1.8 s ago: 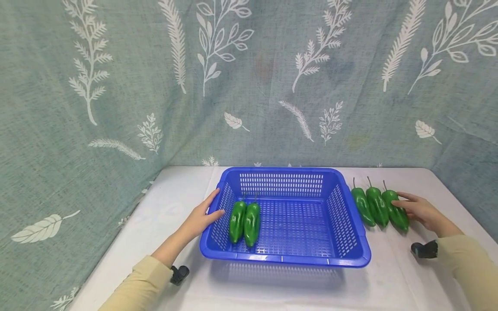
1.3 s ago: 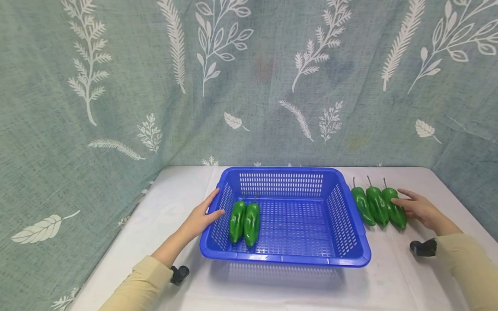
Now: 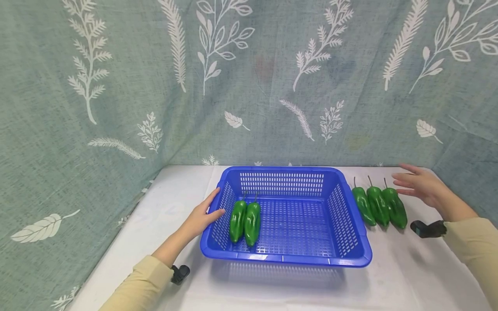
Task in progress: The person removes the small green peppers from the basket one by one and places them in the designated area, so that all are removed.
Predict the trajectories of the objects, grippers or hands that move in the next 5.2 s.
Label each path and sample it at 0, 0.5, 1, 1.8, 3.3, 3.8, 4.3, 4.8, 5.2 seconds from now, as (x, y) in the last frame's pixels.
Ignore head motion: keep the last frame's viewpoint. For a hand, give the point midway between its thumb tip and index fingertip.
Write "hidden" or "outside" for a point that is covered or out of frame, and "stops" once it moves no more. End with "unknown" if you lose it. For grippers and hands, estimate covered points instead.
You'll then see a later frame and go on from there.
right hand: (386, 170) (360, 161) (332, 163) (290, 174) (251, 207) (246, 211) (241, 213) stops

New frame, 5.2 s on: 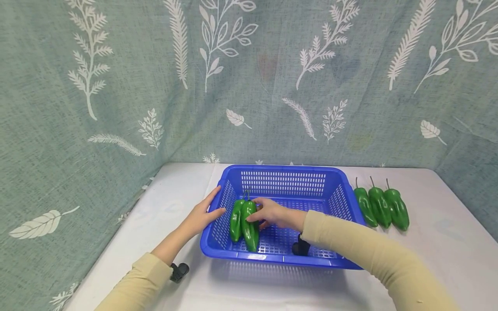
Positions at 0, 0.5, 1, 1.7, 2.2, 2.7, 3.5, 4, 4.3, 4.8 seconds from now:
green pepper: (250, 225) (257, 222) (276, 212) (298, 207) (321, 200) (353, 186) (393, 176) (408, 179) (414, 187) (416, 197)
right hand: (239, 211) (246, 205) (265, 195) (289, 187) (312, 180) (342, 167) (386, 158) (399, 162) (405, 170) (409, 181)

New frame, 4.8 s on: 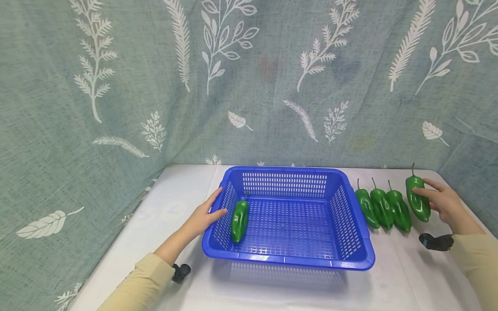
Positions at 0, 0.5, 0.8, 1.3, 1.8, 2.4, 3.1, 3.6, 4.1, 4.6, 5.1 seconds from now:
green pepper: (418, 198) (417, 207) (418, 210) (416, 210) stops
right hand: (411, 183) (411, 193) (408, 195) (406, 195) (409, 196) (415, 188) (395, 168) (374, 158) (345, 159) (311, 164) (284, 177)

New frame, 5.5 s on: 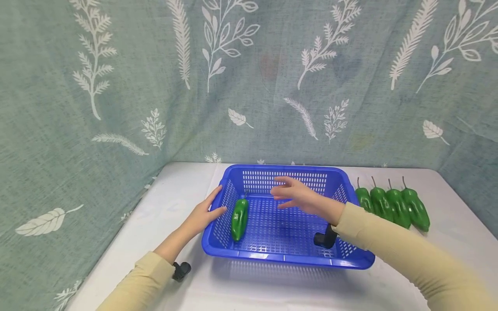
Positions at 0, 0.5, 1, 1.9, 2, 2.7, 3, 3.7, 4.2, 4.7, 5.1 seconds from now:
green pepper: (240, 219) (240, 219) (240, 219) (238, 223) (237, 225) (235, 227) (235, 227) (246, 218) (260, 212) (272, 203) (287, 191)
right hand: (264, 186) (247, 196) (239, 202) (234, 210) (233, 211) (227, 216) (227, 216) (237, 204) (251, 198) (264, 186) (281, 175)

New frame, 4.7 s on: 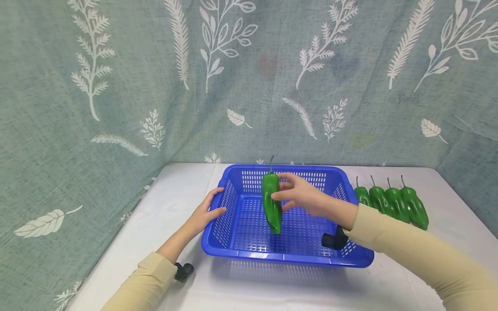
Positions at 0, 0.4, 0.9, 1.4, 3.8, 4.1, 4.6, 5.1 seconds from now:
green pepper: (272, 202) (286, 190) (311, 182) (343, 177) (450, 193) (446, 199) (433, 208) hidden
right hand: (263, 186) (280, 174) (304, 165) (339, 159) (449, 182) (442, 186) (428, 195) unknown

